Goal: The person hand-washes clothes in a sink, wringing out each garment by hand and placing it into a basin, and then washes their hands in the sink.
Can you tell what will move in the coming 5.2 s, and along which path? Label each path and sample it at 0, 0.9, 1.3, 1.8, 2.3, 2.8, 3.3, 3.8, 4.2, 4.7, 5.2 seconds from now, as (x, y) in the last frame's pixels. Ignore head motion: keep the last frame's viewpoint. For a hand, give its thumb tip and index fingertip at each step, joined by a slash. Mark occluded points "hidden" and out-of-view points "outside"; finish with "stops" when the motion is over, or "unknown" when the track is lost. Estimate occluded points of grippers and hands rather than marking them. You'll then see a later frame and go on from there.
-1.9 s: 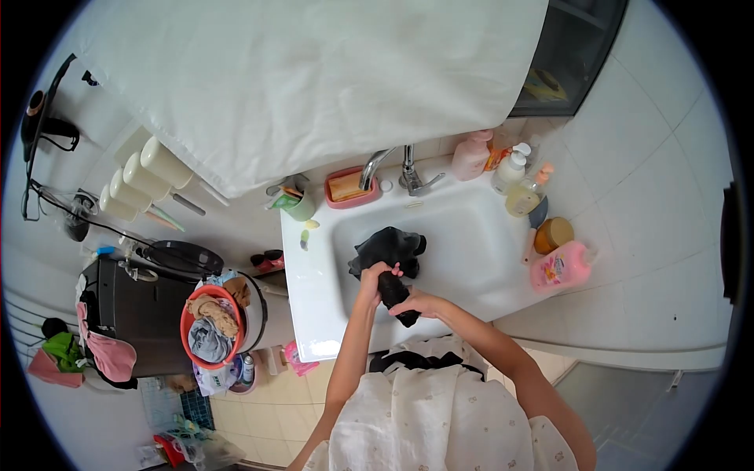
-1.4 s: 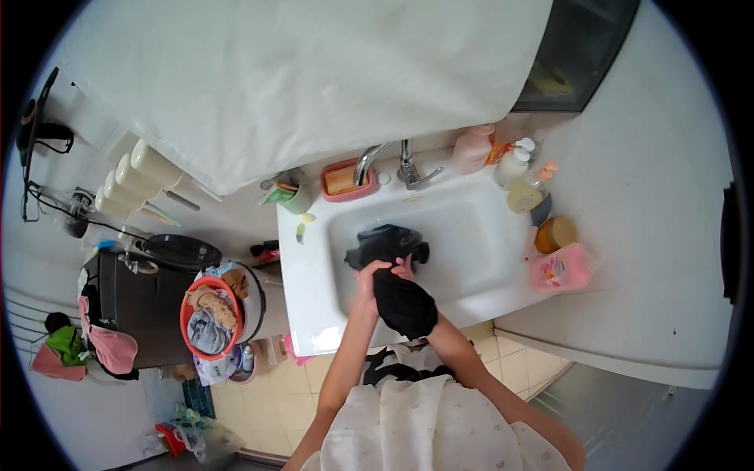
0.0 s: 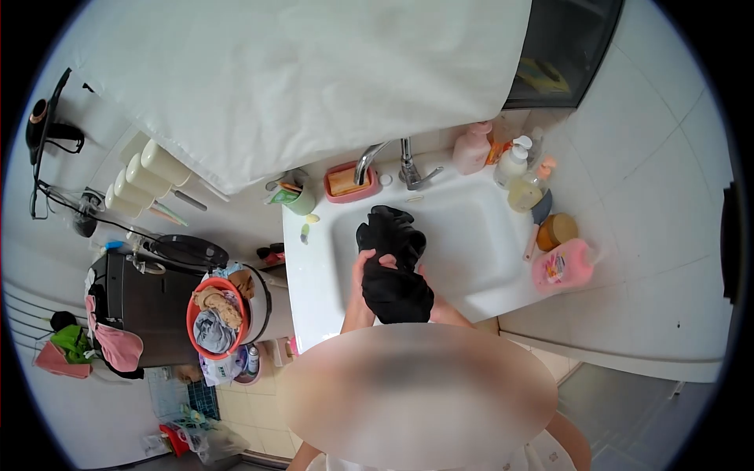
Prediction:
black garment: (394, 266) (397, 264) (399, 276) (388, 275) (393, 273) (404, 287) (401, 298) (407, 294) (396, 295) (262, 335) (198, 323)
left hand: (375, 251)/(377, 263) (415, 292)/(399, 279) (413, 292)/(402, 278) (374, 262)/(375, 278) (376, 295)/(376, 308) (401, 312)/(392, 286) (395, 313)/(387, 293) (386, 291)/(388, 279) (367, 315)/(363, 302) (248, 373)/(236, 360) (192, 336)/(187, 337)
right hand: (422, 258)/(388, 275) (388, 236)/(395, 222) (382, 247)/(410, 224) (403, 279)/(384, 284) (436, 208)/(414, 202) (395, 250)/(398, 231) (409, 265)/(412, 260) (437, 274)/(430, 270) (439, 262)/(424, 255) (254, 286)/(242, 293) (193, 312)/(199, 314)

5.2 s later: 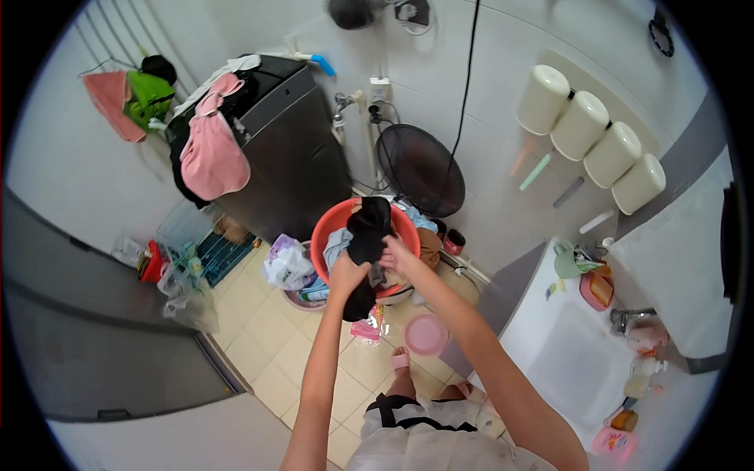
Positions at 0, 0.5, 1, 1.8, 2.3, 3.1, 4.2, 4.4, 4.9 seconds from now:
black garment: (368, 247) (379, 239) (388, 251) stops
left hand: (366, 264)/(348, 253) (389, 264)/(369, 239) (540, 359)/(548, 356) (534, 381)/(532, 377) stops
right hand: (384, 237)/(380, 242) (479, 315)/(471, 311) (544, 368)/(545, 364) (558, 375)/(562, 368) (563, 366)/(577, 356) (565, 368)/(576, 357) (571, 358)/(570, 357) (569, 359)/(570, 356) (573, 354)/(576, 349)

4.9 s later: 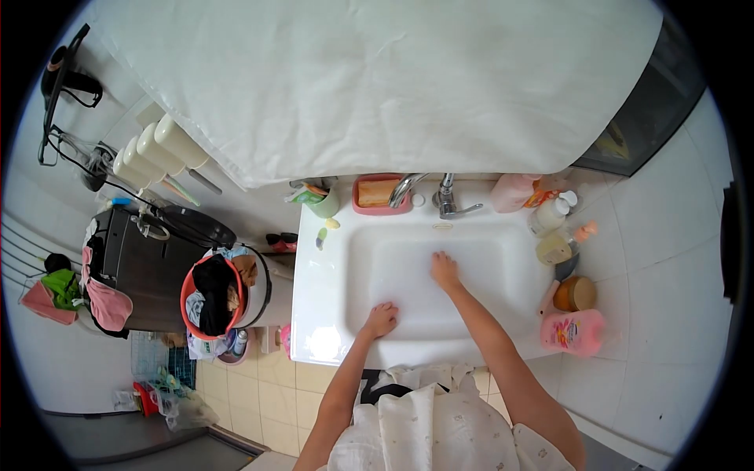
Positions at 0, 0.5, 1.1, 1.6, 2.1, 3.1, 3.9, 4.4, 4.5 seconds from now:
chrome faucet spout: (405, 184) (407, 183) (447, 206) (442, 200) stops
left hand: (393, 321)/(396, 314) (392, 319)/(398, 311) (390, 318)/(397, 311) (390, 315)/(395, 311) (391, 315)/(395, 311) (400, 283)/(396, 298) (442, 262)/(435, 238) (444, 246)/(437, 242) (449, 248)/(448, 244)
right hand: (436, 265)/(436, 259) (419, 184)/(411, 184) (453, 197)/(440, 211) (466, 218)/(468, 207) (464, 218)/(467, 214) (425, 231)/(416, 239) (440, 233)/(429, 228) (428, 226)/(429, 223) (449, 217)/(446, 218)

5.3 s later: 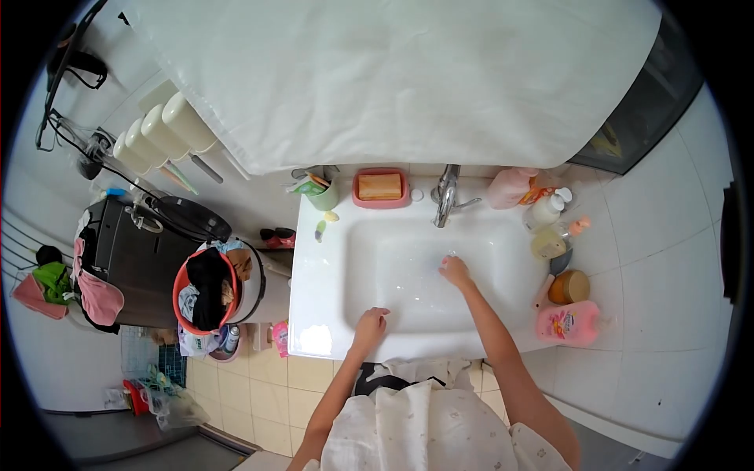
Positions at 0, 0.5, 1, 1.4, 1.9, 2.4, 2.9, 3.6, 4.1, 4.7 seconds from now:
left hand: (383, 319)/(387, 312) (367, 334)/(371, 325) (270, 360)/(271, 352) (242, 338)/(244, 331) (299, 345)/(303, 328) (309, 342)/(309, 327) (337, 337)/(343, 327) (368, 322)/(372, 318) (370, 312)/(368, 314) (368, 313)/(367, 315)
right hand: (438, 271)/(442, 269) (379, 295)/(384, 295) (283, 307)/(277, 302) (266, 324)/(260, 314) (322, 328)/(324, 317) (325, 329)/(327, 321) (367, 330)/(368, 322) (440, 273)/(446, 268) (437, 265)/(440, 259) (439, 265)/(439, 264)

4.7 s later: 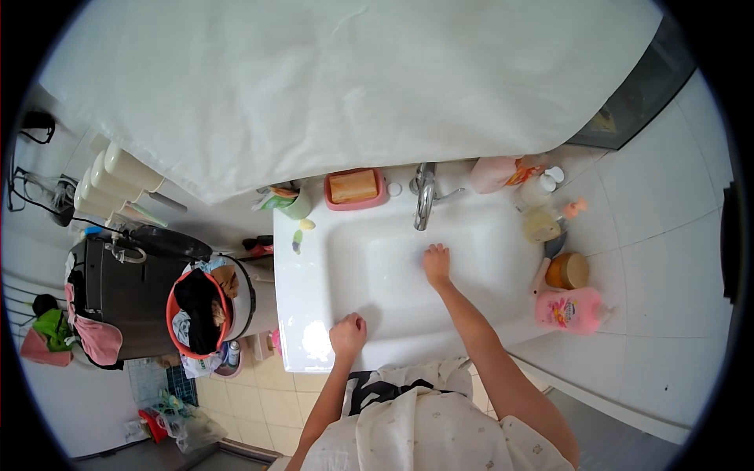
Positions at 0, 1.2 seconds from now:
right hand: (427, 257)/(427, 257) (448, 184)/(447, 192)

